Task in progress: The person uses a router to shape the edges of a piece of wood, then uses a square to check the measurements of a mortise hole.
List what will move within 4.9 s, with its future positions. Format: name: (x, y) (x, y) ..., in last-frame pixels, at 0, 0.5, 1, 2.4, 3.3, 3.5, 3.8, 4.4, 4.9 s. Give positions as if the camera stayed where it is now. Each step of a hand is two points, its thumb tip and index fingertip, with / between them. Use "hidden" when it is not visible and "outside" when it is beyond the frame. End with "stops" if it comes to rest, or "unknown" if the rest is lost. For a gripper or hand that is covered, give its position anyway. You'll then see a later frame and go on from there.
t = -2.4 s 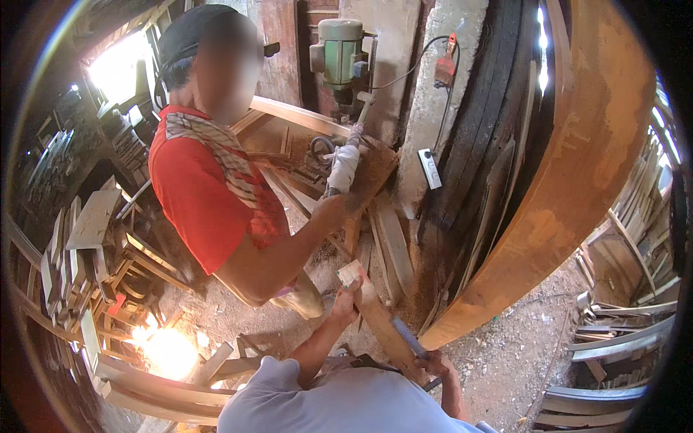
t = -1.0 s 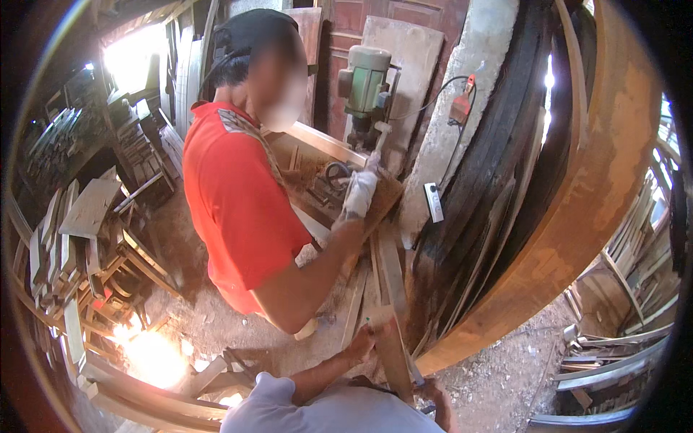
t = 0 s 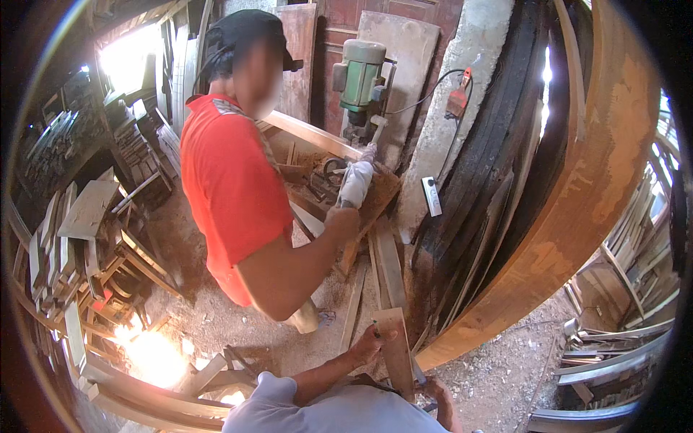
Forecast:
short flat wooden plank: (395, 352) (400, 353) (395, 353) (397, 352) (397, 352) (399, 353) (397, 355) (396, 335) (419, 337)
metal try square: (418, 376) (423, 376) (420, 375) (421, 377) (419, 375) (421, 378) (418, 378) (405, 378) (423, 349)
left hand: (398, 332)/(401, 325) (399, 334)/(403, 325) (395, 334)/(399, 326) (397, 333)/(401, 324) (394, 334)/(398, 323) (396, 335)/(400, 326) (393, 335)/(395, 326) (396, 330)/(396, 319) (412, 332)/(411, 317)
right hand: (415, 391)/(418, 385) (415, 392)/(420, 387) (413, 394)/(417, 386) (416, 393)/(419, 390) (415, 391)/(417, 387) (417, 392)/(418, 386) (414, 391)/(414, 388) (418, 377)/(419, 378) (418, 367)/(420, 372)

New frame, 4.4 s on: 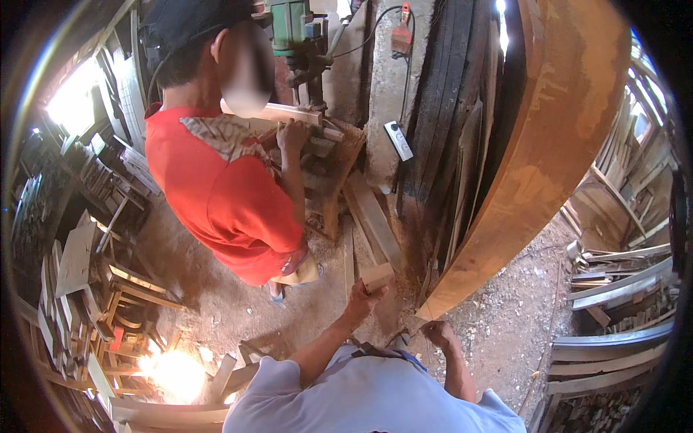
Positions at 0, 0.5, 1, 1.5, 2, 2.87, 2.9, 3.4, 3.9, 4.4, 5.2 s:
short flat wooden plank: (380, 298) (401, 296) (396, 293) (392, 326) (371, 315) (332, 294) stops
metal try square: (412, 333) (422, 301) (423, 328) (414, 294) (395, 254) (390, 220) (391, 220) (393, 224) (387, 228) (390, 229) (396, 217)
long curved wood piece with mortise: (273, 111) (273, 111) (273, 111) (273, 111) (273, 111) (273, 111) (273, 111) (273, 111) (273, 111) (273, 111) (213, 101)
left hand: (386, 289)/(384, 277) (404, 287)/(399, 272) (393, 287)/(384, 278) (396, 327)/(392, 318) (352, 316)/(345, 309) (268, 199)/(271, 207) (268, 199)/(272, 207) (274, 195)/(274, 204) (275, 206)/(276, 214) (247, 179)/(256, 187) (274, 145)/(293, 139)
right hand: (425, 330)/(426, 330) (421, 319)/(424, 325) (432, 328)/(436, 329) (416, 314)/(422, 316) (389, 279)/(392, 275) (390, 237)/(389, 230) (392, 239)/(390, 233) (393, 244)/(395, 244) (389, 249)/(389, 255) (390, 251)/(390, 248) (403, 231)/(403, 233)

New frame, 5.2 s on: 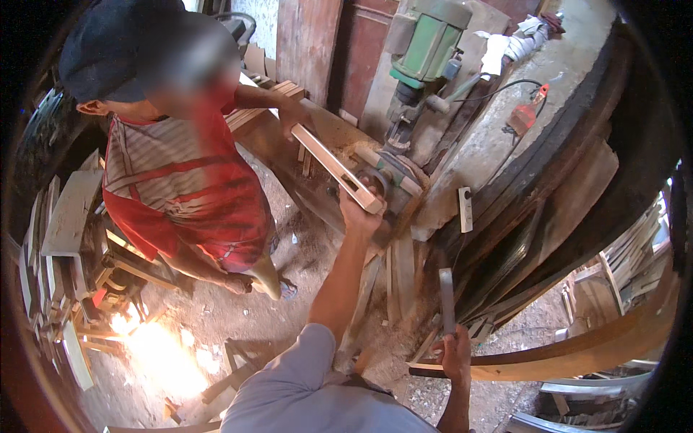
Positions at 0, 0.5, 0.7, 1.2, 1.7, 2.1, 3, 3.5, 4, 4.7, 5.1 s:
metal try square: (448, 314) (411, 263) (382, 256) (356, 252) (350, 255) (351, 256) (351, 257) (396, 242) (400, 240) stops
long curved wood piece with mortise: (319, 154) (283, 191) (274, 199) (271, 210) (270, 219) (274, 220) (271, 218) (282, 219) (288, 217) (299, 219) (291, 220)
left hand: (341, 182)/(366, 184) (311, 245)/(332, 245) (303, 258)/(321, 256) (301, 265)/(306, 271) (303, 270)/(306, 279) (306, 273)/(304, 277) (306, 275)/(305, 278) (307, 279)/(308, 276) (306, 280)/(310, 274) (310, 279)/(318, 272) (308, 280)/(316, 272)
right hand: (451, 333)/(448, 330) (435, 273)/(439, 276) (404, 256)/(408, 255) (374, 246)/(380, 244) (364, 250)/(371, 248) (364, 252)/(372, 250) (362, 250)/(369, 251) (344, 273)/(329, 263) stops

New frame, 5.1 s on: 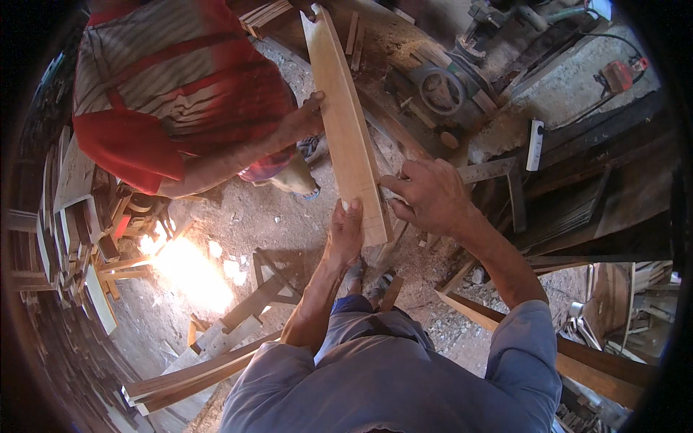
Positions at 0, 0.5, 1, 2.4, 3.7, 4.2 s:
metal try square: (484, 171) (485, 171) (485, 171) (422, 197) (416, 201) (426, 197)
long curved wood piece with mortise: (344, 123) (346, 120) (346, 121) (342, 125) (327, 120) (323, 106)
left hand: (354, 200)/(364, 189) (356, 200)/(364, 190) (356, 199)/(365, 189) (369, 228)/(354, 207) (359, 235)/(345, 207) (349, 231)/(339, 195)
right hand: (399, 203)/(389, 183) (400, 204)/(393, 182) (400, 203)/(396, 183) (399, 214)/(397, 192) (388, 222)/(384, 198) (391, 215)/(387, 186)

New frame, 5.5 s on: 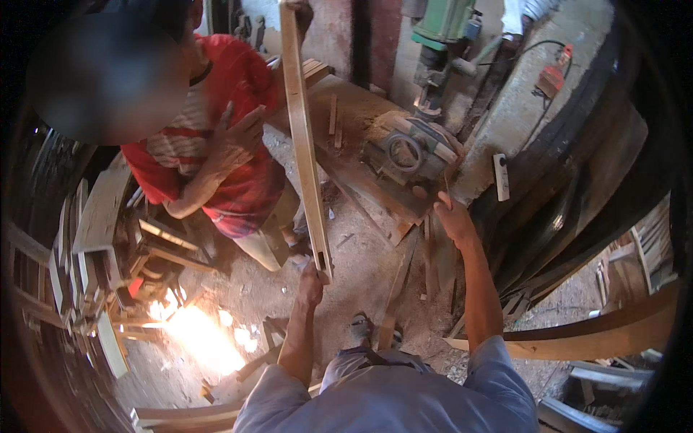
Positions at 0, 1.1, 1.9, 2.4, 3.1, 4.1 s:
short flat wooden plank: (387, 333) (387, 335) (405, 309) (431, 316) (421, 297) (426, 305)
metal try square: (446, 189) (434, 356) (446, 316) (479, 374) (451, 381) (449, 392)
long curved wood piece with mortise: (302, 141) (175, 278) stops
green pen: hidden hidden (361, 268) (374, 256) hidden hidden
left hand: (317, 260)/(327, 262) (396, 354)/(398, 335) (382, 279)/(376, 261) (377, 257)/(387, 243) (378, 221)/(388, 210) (389, 229)/(400, 225)
right hand: (435, 206)/(440, 196) (415, 296)/(417, 294) (441, 323)/(440, 316) (461, 338)/(460, 328) (442, 334)/(447, 327) (445, 347)/(446, 340)

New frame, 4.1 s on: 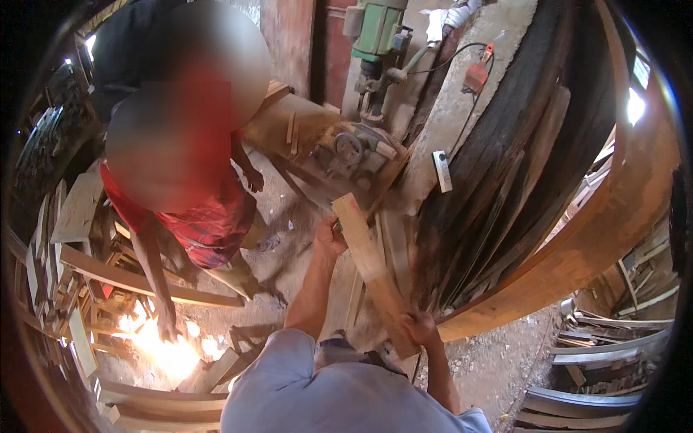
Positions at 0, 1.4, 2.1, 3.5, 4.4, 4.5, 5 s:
short flat wooden plank: (376, 276) (342, 368) (378, 349) (376, 305) stops
green pen: hidden (287, 370) (329, 340) (342, 273) (353, 266) (353, 265) (344, 266)
left hand: (336, 215)/(346, 213) (280, 367)/(280, 351) (324, 338)/(327, 329) (336, 264)/(342, 260) (348, 256)/(354, 251) (348, 257)/(354, 252) (341, 259)/(346, 253)
right hand: (403, 319)/(403, 315) (398, 367)/(397, 358) (423, 362)/(422, 354) (412, 348)/(412, 343) stops

